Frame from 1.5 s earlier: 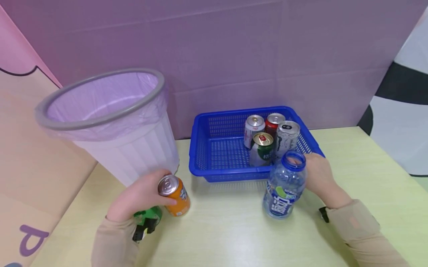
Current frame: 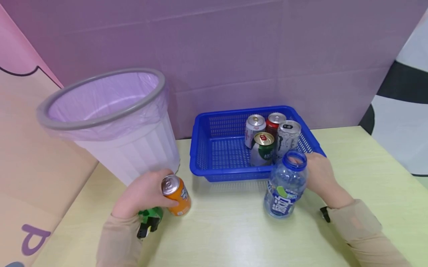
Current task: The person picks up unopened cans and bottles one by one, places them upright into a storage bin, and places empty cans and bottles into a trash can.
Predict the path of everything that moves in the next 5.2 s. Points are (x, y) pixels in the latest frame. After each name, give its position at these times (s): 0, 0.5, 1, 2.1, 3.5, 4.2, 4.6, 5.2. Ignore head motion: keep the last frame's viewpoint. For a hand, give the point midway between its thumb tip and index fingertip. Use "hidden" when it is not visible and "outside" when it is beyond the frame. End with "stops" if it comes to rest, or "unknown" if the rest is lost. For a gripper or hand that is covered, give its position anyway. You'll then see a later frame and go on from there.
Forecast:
orange soda can: (176, 195) (178, 194) (183, 194) (189, 179) (195, 174) (208, 162) (216, 150) (219, 147)
left hand: (177, 194) (179, 193) (185, 192) (190, 173) (197, 163) (206, 150) (215, 137) (218, 134)

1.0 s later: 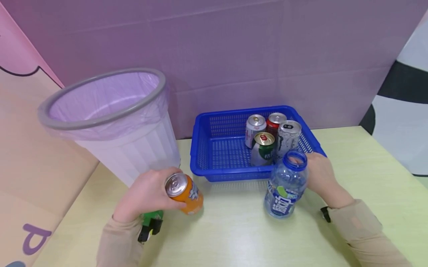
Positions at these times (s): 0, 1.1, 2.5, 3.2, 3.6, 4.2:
orange soda can: (184, 194) (189, 179) (194, 174) (205, 162) (215, 150) (218, 147)
left hand: (185, 192) (190, 173) (198, 163) (206, 150) (216, 137) (218, 134)

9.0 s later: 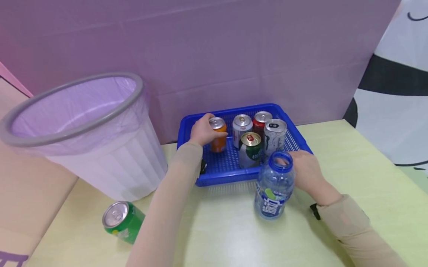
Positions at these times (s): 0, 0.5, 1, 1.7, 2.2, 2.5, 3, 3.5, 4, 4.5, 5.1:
left hand: (222, 127) (223, 130) (224, 131) (224, 130) (222, 129) (222, 129) (222, 129) (222, 129) (220, 128) (220, 121) (217, 120)

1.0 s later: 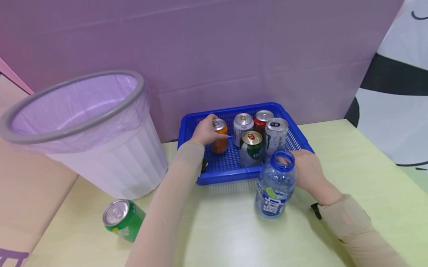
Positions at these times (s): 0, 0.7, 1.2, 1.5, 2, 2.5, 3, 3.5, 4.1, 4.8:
left hand: (224, 129) (224, 128) (223, 128) (223, 128) (223, 127) (223, 128) (220, 127) (221, 120) (218, 119) (226, 135)

